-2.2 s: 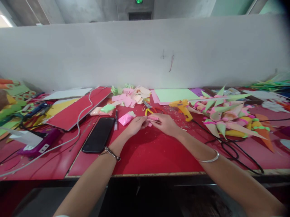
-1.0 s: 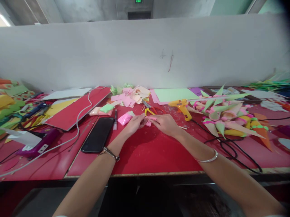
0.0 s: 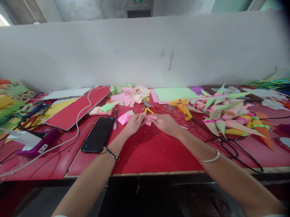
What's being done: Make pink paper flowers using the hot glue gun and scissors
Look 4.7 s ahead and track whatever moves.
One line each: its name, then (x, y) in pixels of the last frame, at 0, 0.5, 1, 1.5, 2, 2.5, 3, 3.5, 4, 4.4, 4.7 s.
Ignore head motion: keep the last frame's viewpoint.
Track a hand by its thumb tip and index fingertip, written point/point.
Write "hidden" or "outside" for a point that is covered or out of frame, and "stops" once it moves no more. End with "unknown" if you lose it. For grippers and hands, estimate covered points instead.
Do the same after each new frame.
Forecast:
right hand: (151, 120)/(146, 117) (153, 119)/(148, 117) (151, 120)/(149, 125) (153, 120)/(145, 117) (151, 119)/(149, 124) (151, 119)/(148, 122) (152, 120)/(147, 119) (153, 120)/(149, 119) (151, 120)/(150, 123) (154, 120)/(152, 120) (151, 120)/(152, 121)

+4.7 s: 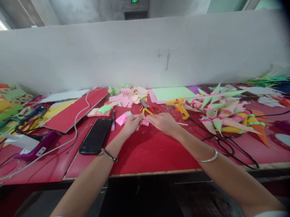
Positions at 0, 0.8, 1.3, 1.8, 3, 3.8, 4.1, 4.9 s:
thin wooden stick: (166, 121) (160, 111) (172, 121) stops
pink paper petal: (145, 118) (137, 110) (143, 116) (145, 117) (144, 120) (143, 115) (144, 115) (144, 117)
left hand: (144, 113)/(140, 124) (135, 112)/(135, 114) (141, 116)/(136, 121) (142, 117)/(140, 122) (146, 123)/(143, 115) (147, 119)/(146, 111) (148, 119)/(148, 110) (148, 121)/(146, 109)
right hand: (149, 120)/(149, 121) (156, 116)/(152, 107) (150, 120)/(147, 110) (149, 121)/(144, 116) (148, 122)/(144, 118) (148, 116)/(146, 115) (148, 119)/(146, 117) (149, 121)/(149, 122)

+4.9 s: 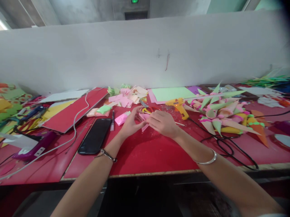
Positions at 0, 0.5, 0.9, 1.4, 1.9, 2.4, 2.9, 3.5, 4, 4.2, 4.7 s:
pink paper petal: (144, 117) (144, 116) (144, 117) (142, 116) (142, 116) (143, 116) (145, 115) (145, 112) (145, 111) (146, 112) (148, 113)
left hand: (147, 122)/(146, 109) (145, 118)/(149, 118) (144, 117)/(146, 112) (142, 120)/(144, 108) (140, 120)/(146, 109) (142, 118)/(149, 115) (145, 117)/(148, 111) (145, 116)/(145, 111) (143, 114)/(144, 111) (143, 115)/(143, 111) (142, 115)/(140, 114)
right hand: (148, 121)/(149, 122) (147, 125)/(143, 124) (147, 122)/(145, 114) (145, 123)/(144, 116) (147, 122)/(144, 115) (149, 119)/(146, 115) (150, 116)/(150, 118) (152, 115)/(152, 117) (153, 116)/(153, 115) (153, 116)/(152, 117) (154, 115)/(155, 116)

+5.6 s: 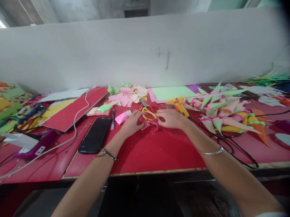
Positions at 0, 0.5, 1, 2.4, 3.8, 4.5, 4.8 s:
yellow hot glue gun: (179, 104) (179, 104) (179, 104) (179, 104) (177, 103) (170, 98) (163, 104)
pink paper petal: (154, 122) (150, 117) (148, 118) (149, 114) (141, 109) (135, 111) (136, 112)
pink paper petal: (145, 125) (145, 125) (165, 118) stops
left hand: (144, 123)/(146, 116) (144, 121)/(144, 121) (140, 116)/(145, 111) (148, 121)/(148, 118) (141, 116)/(140, 117) (129, 116)/(132, 118) (128, 117)/(132, 118)
right hand: (160, 120)/(161, 122) (148, 123)/(148, 117) (151, 114)/(149, 115) (153, 111)/(152, 112) (179, 110)/(180, 108) (164, 109)/(170, 110) (159, 116)/(163, 113)

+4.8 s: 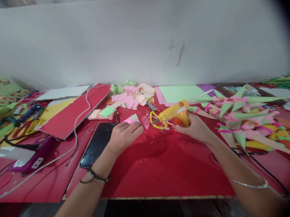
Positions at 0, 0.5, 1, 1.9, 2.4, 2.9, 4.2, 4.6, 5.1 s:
yellow hot glue gun: (178, 112) (174, 115) (174, 115) (175, 114) (175, 114) (186, 107) (191, 110) stops
thin wooden stick: (171, 125) (171, 125) (171, 125) (171, 125) (171, 125) (171, 125) (174, 125) (173, 127) (173, 130)
pink paper petal: (179, 128) (179, 128) (179, 128) (179, 128) (179, 128) (179, 128) (176, 129) (175, 130) (165, 121)
left hand: (137, 127)/(141, 129) (139, 128)/(142, 130) (139, 128)/(141, 130) (138, 128)/(141, 130) (138, 128)/(141, 130) (139, 129)/(141, 130) (143, 129)/(141, 129) stops
right hand: (173, 126)/(176, 121) (173, 129)/(175, 124) (174, 128)/(174, 123) (176, 126)/(177, 123) (177, 125)/(179, 122) (181, 115)/(186, 113) (176, 128)/(174, 130) (176, 127)/(172, 126) (174, 121)/(172, 122)

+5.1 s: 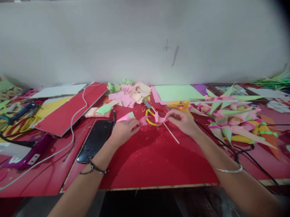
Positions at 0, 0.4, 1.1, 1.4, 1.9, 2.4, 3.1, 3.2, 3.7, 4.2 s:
thin wooden stick: (166, 126) (153, 112) stops
pink paper petal: (143, 121) (138, 116) (137, 116) (137, 116) (140, 117) (144, 122) (148, 127) (148, 127) (148, 129) (147, 130)
pink paper petal: (159, 118) (149, 129) (145, 133) (145, 133) (145, 130) (153, 123) (151, 127) (151, 127) (151, 129) (151, 130)
left hand: (139, 127)/(138, 126) (134, 122)/(133, 122) (134, 122)/(133, 122) (134, 122)/(133, 121) (137, 123)/(136, 122) (139, 128)/(140, 128) (142, 132)/(143, 133) stops
right hand: (168, 118)/(166, 118) (155, 136)/(153, 138) (155, 127)/(150, 126) (148, 132)/(146, 130) (150, 133)/(151, 133) (155, 126)/(158, 128) (154, 130)/(162, 134) (154, 130)/(161, 135) (152, 133)/(162, 136) (152, 134)/(162, 137)

